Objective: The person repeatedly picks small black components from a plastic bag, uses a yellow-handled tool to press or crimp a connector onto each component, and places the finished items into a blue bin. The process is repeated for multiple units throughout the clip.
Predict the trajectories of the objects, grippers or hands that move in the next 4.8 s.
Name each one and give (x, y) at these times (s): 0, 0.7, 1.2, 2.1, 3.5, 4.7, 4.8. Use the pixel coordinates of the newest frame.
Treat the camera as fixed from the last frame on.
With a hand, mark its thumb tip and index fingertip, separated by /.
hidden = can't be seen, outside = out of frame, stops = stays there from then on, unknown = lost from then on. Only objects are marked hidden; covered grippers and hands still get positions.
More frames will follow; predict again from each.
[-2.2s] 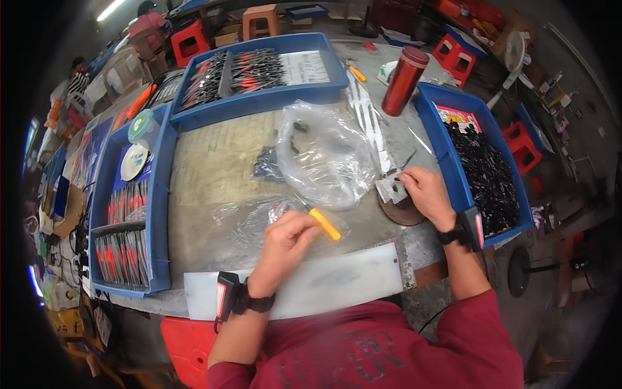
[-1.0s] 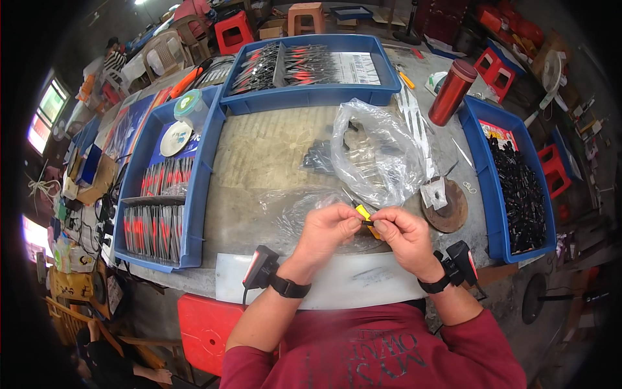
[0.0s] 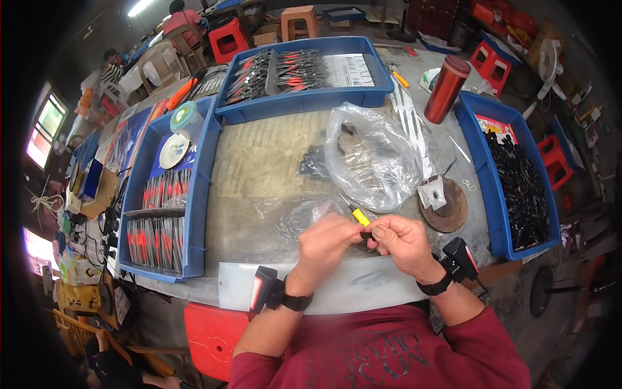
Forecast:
left hand: (359, 234)/(360, 227) (354, 245)/(355, 245) (356, 237)/(359, 242) (353, 222)/(357, 230) (353, 223)/(353, 224) (352, 227)/(353, 226) (353, 230)/(353, 227)
right hand: (373, 229)/(364, 230) (366, 242)/(364, 236) (370, 237)/(366, 233) (372, 221)/(362, 220) (371, 224)/(365, 215) (372, 227)/(370, 217) (371, 229)/(370, 218)

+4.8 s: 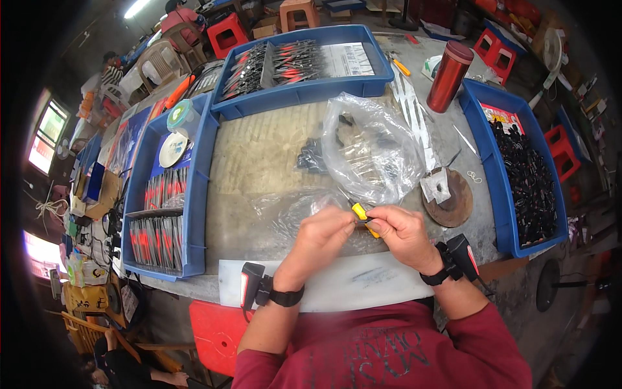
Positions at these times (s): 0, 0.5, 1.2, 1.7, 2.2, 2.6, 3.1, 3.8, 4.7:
small black plastic component: (363, 221) (364, 228) (364, 221) (363, 224) (367, 218) (367, 221) (485, 184) hidden hidden
left hand: (352, 226)/(353, 223) (357, 233)/(360, 229) (354, 229)/(354, 225) (356, 231)/(356, 228) (353, 223)/(354, 221) (351, 223)/(350, 226) (345, 230)/(342, 233) (336, 211)/(334, 210) (325, 229)/(321, 225)
right hand: (371, 225)/(370, 214) (368, 232)/(367, 222) (371, 222)/(366, 211) (369, 225)/(364, 216) (373, 213)/(364, 209) (377, 221)/(371, 213) (488, 190)/(486, 183) (531, 157)/(532, 147) (441, 198)/(436, 192)

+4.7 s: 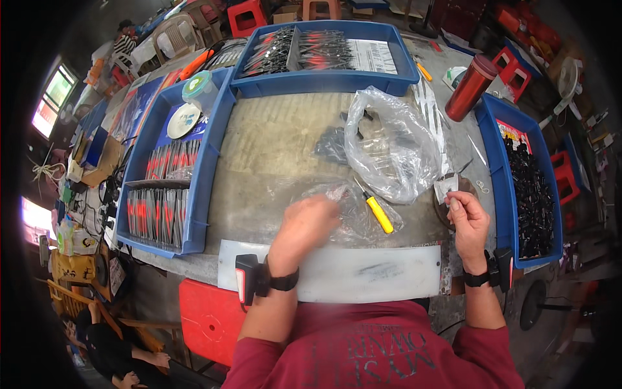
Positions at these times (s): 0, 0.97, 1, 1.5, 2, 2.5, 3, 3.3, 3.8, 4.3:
small black plastic component: hidden hidden hidden hidden (378, 142) (447, 175) (452, 192) (449, 193) (447, 191) (413, 198)
left hand: (335, 218)/(331, 214) (337, 214)/(339, 210) (337, 214)/(339, 210) (344, 212)/(340, 208) (345, 212)/(344, 209) (344, 210)/(340, 208) (345, 213)/(342, 210) (344, 213)/(342, 210) (348, 211)/(344, 209) (354, 209)/(350, 209)
right hand: (452, 201)/(448, 196) (362, 131)/(364, 128) (362, 131)/(364, 128) (361, 130)/(363, 125) (377, 150)/(377, 138) (437, 180)/(435, 172) (460, 190)/(461, 184) (454, 189)/(456, 185) (456, 186)/(457, 183) (423, 199)/(420, 192)

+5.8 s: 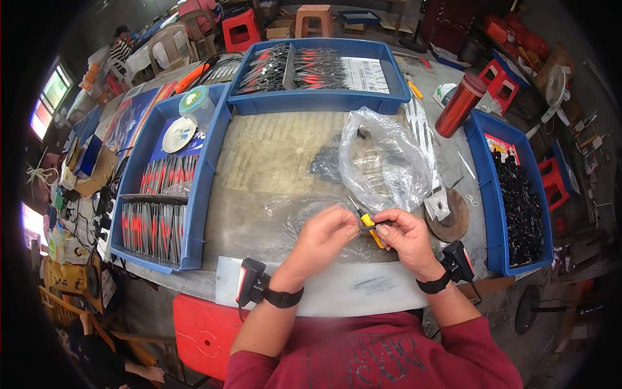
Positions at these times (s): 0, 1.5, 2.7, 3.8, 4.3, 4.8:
small black plastic component: (371, 228) (368, 233) (370, 231) (374, 227) (369, 240) (367, 229)

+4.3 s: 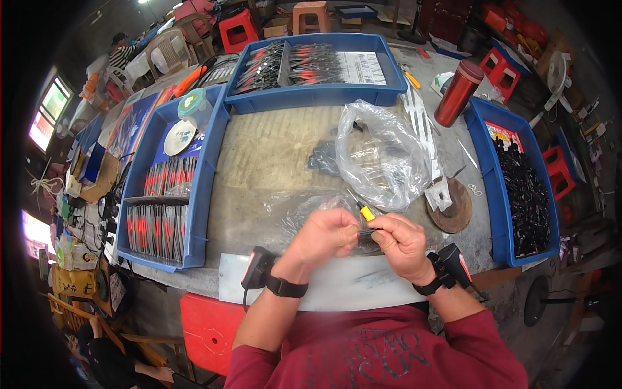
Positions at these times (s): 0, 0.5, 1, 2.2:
small black plastic component: (367, 232) (366, 222) (363, 231) (366, 220)
left hand: (357, 227)/(356, 230) (356, 223)/(357, 221) (351, 229)/(355, 230) (358, 223)/(363, 211)
right hand: (374, 232)/(372, 224) (376, 219)/(366, 217) (370, 226)/(364, 221) (376, 213)/(363, 219)

